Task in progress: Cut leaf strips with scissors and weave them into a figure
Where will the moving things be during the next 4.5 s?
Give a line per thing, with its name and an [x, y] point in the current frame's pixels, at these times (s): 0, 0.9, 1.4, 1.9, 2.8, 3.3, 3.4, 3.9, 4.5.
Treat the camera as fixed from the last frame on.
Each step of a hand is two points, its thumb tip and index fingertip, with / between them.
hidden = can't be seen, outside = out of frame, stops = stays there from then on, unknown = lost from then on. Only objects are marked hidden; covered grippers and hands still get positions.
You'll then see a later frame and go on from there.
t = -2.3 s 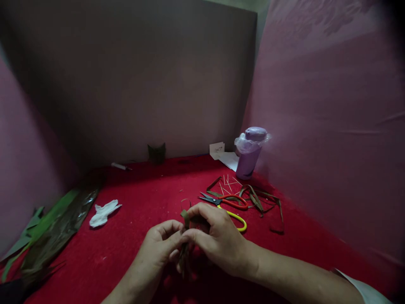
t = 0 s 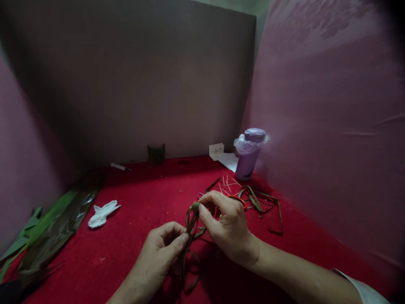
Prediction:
woven green leaf-strip figure: [190, 233] [189, 233] [188, 234] [188, 234] [193, 244] [194, 247] [194, 247] [188, 237] [181, 228]
left hand: [192, 233]/[187, 244] [189, 233]/[186, 243] [188, 235]/[184, 245] [188, 237]/[184, 247] [193, 251]/[186, 262] [195, 256]/[187, 263] [194, 256]/[186, 262] [187, 240]/[181, 247] [182, 228]/[178, 233]
right hand: [200, 205]/[200, 211] [199, 205]/[193, 210] [197, 207]/[192, 211] [197, 210]/[191, 212] [204, 233]/[196, 231] [200, 226]/[189, 234] [200, 222]/[188, 232] [194, 214]/[184, 211] [186, 233]/[194, 232]

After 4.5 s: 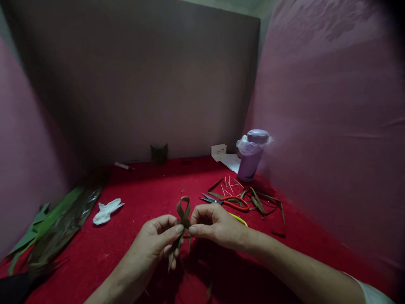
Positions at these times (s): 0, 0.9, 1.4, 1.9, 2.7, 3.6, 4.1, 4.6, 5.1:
woven green leaf-strip figure: [184, 226] [187, 227] [193, 233] [184, 227] [184, 226] [186, 229] [186, 229] [190, 234] [187, 229]
left hand: [185, 226]/[181, 232] [188, 225]/[183, 236] [195, 232]/[191, 244] [186, 222]/[184, 232] [186, 222]/[184, 232] [189, 226]/[185, 234] [188, 226]/[184, 236] [193, 230]/[190, 239] [189, 226]/[188, 236]
right hand: [189, 231]/[196, 231] [192, 209]/[190, 205] [191, 212]/[200, 220] [187, 223]/[196, 229] [189, 233]/[194, 229] [190, 225]/[195, 228] [196, 227]/[200, 227] [190, 225]/[194, 228] [189, 222]/[194, 228]

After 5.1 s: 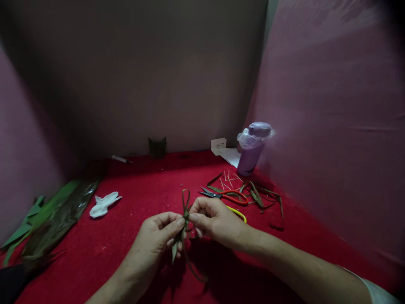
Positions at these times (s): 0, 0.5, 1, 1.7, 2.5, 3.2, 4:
left hand: [187, 219]/[185, 230] [188, 221]/[186, 232] [189, 221]/[187, 230] [190, 222]/[187, 228] [190, 222]/[186, 224] [189, 219]/[184, 225] [179, 223]/[180, 222]
right hand: [188, 215]/[192, 221] [189, 220]/[192, 221] [189, 218]/[191, 222] [192, 219]/[192, 221] [193, 224]/[192, 226] [189, 220]/[192, 226] [193, 225]/[182, 214]

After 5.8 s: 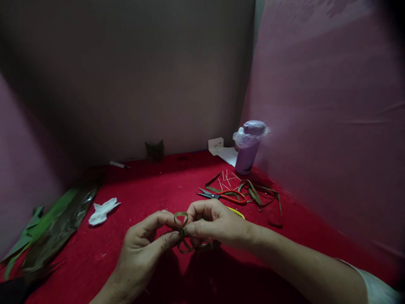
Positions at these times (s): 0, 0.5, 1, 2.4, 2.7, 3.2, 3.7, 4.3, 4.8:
left hand: [181, 233]/[181, 228] [180, 235]/[181, 237] [175, 237]/[182, 239] [164, 244]/[176, 240] [162, 247]/[179, 236] [165, 240]/[176, 232] [160, 245]/[175, 235] [162, 237]/[174, 229] [166, 234]/[176, 229]
right hand: [188, 230]/[189, 229] [186, 231]/[189, 232] [188, 236]/[189, 238] [188, 245]/[182, 251] [190, 243]/[183, 247] [196, 239]/[188, 246] [187, 239]/[184, 239] [192, 239]/[189, 244] [193, 237]/[186, 235]

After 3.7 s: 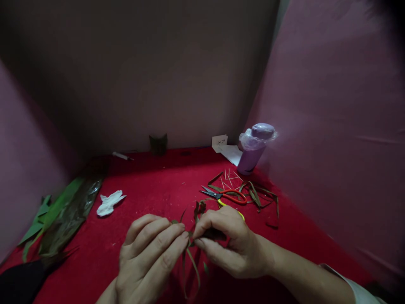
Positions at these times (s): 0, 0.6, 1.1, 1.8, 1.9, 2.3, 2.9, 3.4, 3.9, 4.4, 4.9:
woven green leaf-strip figure: [190, 239] [190, 233] [190, 232] [189, 232] [190, 233] [190, 235] [190, 241] [191, 245] [192, 247] stops
left hand: [172, 244]/[187, 237] [175, 238]/[186, 231] [178, 236]/[188, 231] [176, 240]/[187, 232] [176, 239]/[187, 232] [175, 240]/[187, 233] [176, 242]/[186, 245] [180, 252]/[188, 248] [179, 268]/[189, 256] [182, 265]/[190, 257] [177, 256]/[190, 245]
right hand: [200, 243]/[196, 242] [204, 242]/[200, 245] [204, 240]/[197, 238] [205, 241]/[194, 234] [205, 241]/[194, 233] [204, 245]/[194, 237] [204, 251]/[197, 245] [205, 257]/[197, 251] [207, 260]/[200, 258] [208, 260]/[198, 255] [204, 254]/[199, 252]

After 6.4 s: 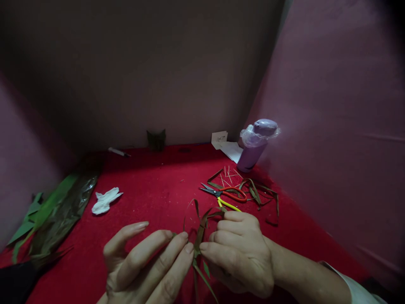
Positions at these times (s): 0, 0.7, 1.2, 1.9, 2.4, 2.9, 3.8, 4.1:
woven green leaf-strip figure: [197, 249] [198, 252] [196, 252] [192, 244] [191, 245] [190, 244] [191, 250] [194, 250]
left hand: [179, 281]/[194, 253] [184, 281]/[197, 254] [180, 280]/[194, 253] [174, 263]/[189, 242] [174, 263]/[186, 244] [170, 259]/[185, 245] [175, 256]/[188, 248] [173, 258]/[187, 250]
right hand: [211, 257]/[202, 251] [207, 253]/[202, 254] [209, 265]/[199, 250] [195, 252]/[201, 251] [203, 244]/[200, 251] [206, 244]/[195, 249] [210, 249]/[191, 246] [210, 257]/[197, 258]

